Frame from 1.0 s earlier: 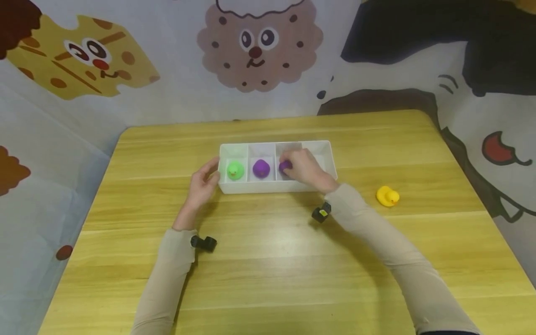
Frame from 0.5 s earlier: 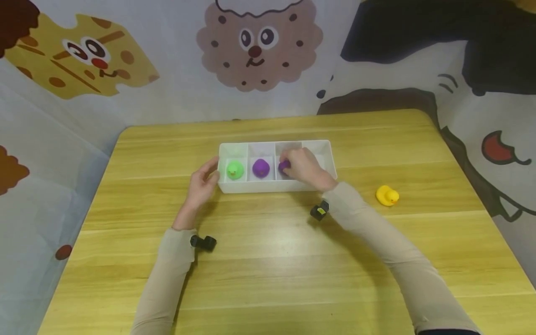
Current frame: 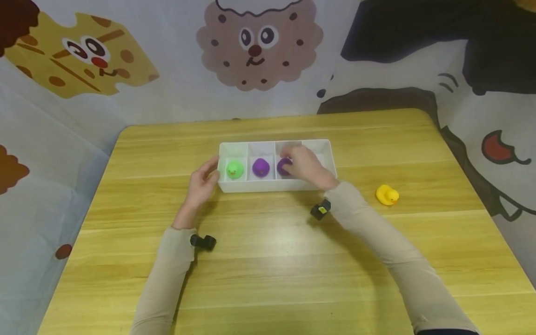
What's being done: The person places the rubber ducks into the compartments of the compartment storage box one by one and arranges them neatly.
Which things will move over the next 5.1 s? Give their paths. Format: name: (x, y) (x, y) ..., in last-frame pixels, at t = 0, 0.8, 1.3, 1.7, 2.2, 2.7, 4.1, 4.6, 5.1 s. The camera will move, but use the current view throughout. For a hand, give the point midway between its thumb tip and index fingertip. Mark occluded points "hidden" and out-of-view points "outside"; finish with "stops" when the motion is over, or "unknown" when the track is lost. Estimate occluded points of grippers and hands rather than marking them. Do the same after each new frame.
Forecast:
right hand: (283, 162) (293, 151) (306, 148) (317, 147) (335, 148) (358, 155) (394, 191) stops

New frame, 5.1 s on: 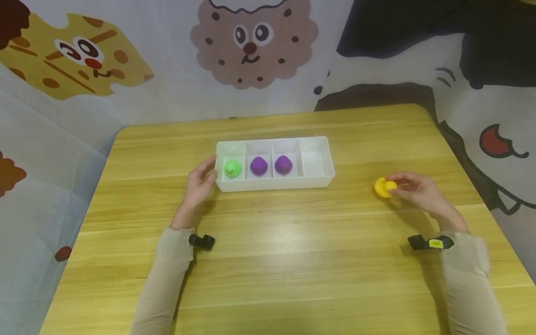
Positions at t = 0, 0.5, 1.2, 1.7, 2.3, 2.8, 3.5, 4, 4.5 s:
yellow rubber duck: (384, 188) (384, 179) (375, 163) (363, 151) (336, 144) (318, 153) (312, 161) stops
right hand: (391, 186) (390, 177) (383, 160) (370, 147) (341, 141) (322, 150) (311, 159) (309, 161) (311, 164)

